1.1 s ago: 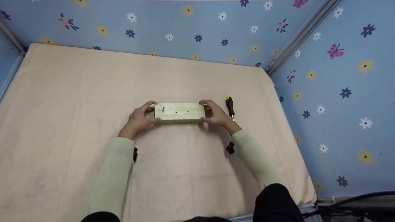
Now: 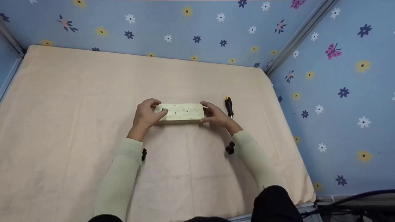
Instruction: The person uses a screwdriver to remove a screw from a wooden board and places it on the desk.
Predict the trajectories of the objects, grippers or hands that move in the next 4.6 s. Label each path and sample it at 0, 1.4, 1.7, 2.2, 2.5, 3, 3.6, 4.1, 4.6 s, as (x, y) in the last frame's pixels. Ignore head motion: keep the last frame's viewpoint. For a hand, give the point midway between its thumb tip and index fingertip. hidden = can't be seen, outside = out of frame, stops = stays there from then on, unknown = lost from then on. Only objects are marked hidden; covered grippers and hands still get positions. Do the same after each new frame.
small dark metal screw: (163, 109) (163, 109) (163, 108) (163, 108) (163, 108) (161, 106) (144, 104) (130, 106) hidden
left hand: (160, 104) (159, 107) (159, 107) (159, 106) (159, 106) (157, 104) (142, 101) (129, 105) (128, 112)

